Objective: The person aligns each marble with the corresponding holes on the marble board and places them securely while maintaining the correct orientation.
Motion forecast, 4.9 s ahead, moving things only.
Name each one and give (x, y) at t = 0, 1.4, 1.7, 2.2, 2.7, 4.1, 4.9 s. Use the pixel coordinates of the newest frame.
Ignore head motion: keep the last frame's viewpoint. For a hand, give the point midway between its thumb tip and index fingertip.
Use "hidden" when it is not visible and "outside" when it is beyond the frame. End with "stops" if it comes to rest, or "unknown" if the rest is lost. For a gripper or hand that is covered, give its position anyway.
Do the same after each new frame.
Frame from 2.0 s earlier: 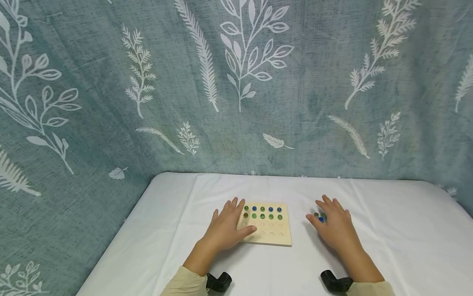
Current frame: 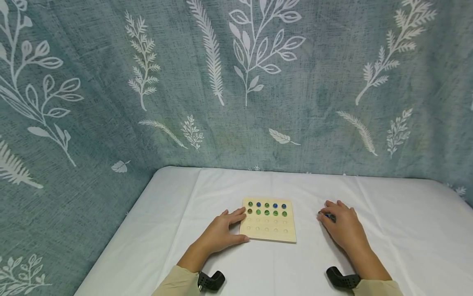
dark amber marble: (320, 213) (285, 220) stops
right hand: (322, 211) (287, 218) (287, 218) (288, 217) (326, 195) (326, 212) (326, 213)

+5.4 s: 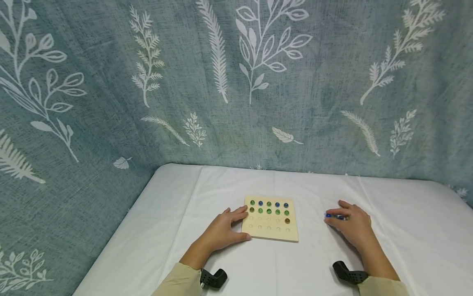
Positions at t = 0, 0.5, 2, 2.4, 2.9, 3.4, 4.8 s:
deep blue marble: (327, 215) (327, 210) (288, 228) stops
right hand: (328, 213) (326, 208) (289, 225) (288, 227) (288, 228) (289, 228) (332, 209)

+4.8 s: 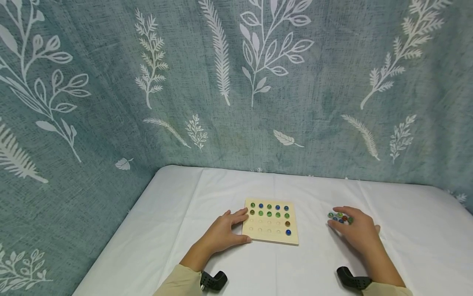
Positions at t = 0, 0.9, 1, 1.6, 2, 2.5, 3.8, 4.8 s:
green glass marble: (330, 215) (329, 219) (329, 219) (328, 219) (327, 216) (300, 214) (280, 219) (278, 222)
right hand: (332, 211) (329, 217) (330, 217) (329, 218) (328, 213) (302, 211) (283, 218) (282, 221)

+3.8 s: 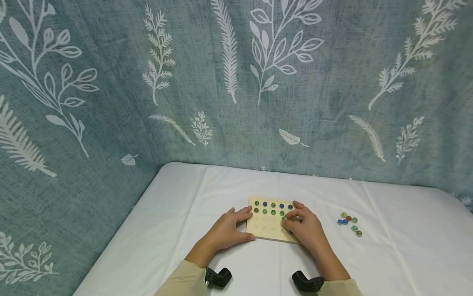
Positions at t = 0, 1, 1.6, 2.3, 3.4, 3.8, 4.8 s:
right hand: (287, 217) (287, 219) (286, 219) (287, 219) (321, 199) (349, 207) (347, 212)

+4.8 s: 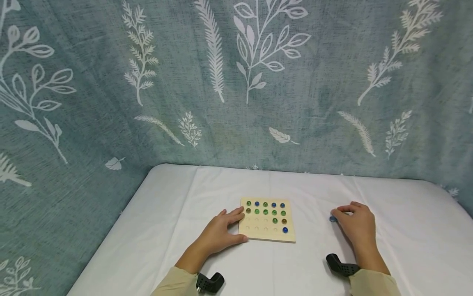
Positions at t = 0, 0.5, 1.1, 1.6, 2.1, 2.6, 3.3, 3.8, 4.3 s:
yellow-green marble: (334, 212) (334, 210) (300, 199) (281, 209) (278, 217) (275, 225) (275, 227) stops
right hand: (339, 209) (340, 204) (303, 194) (283, 205) (281, 214) (277, 222) stops

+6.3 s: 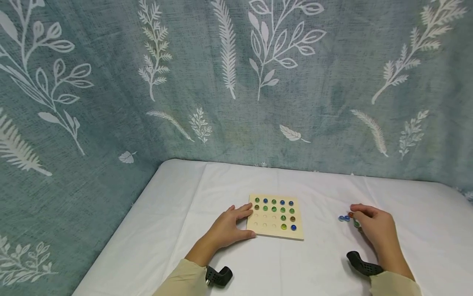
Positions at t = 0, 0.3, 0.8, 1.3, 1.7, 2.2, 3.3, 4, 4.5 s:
red marble: (350, 214) (350, 214) (349, 213) (348, 212) (346, 203) (314, 198) (275, 214) stops
right hand: (353, 206) (351, 207) (350, 208) (349, 208) (348, 197) (316, 194) (278, 211) stops

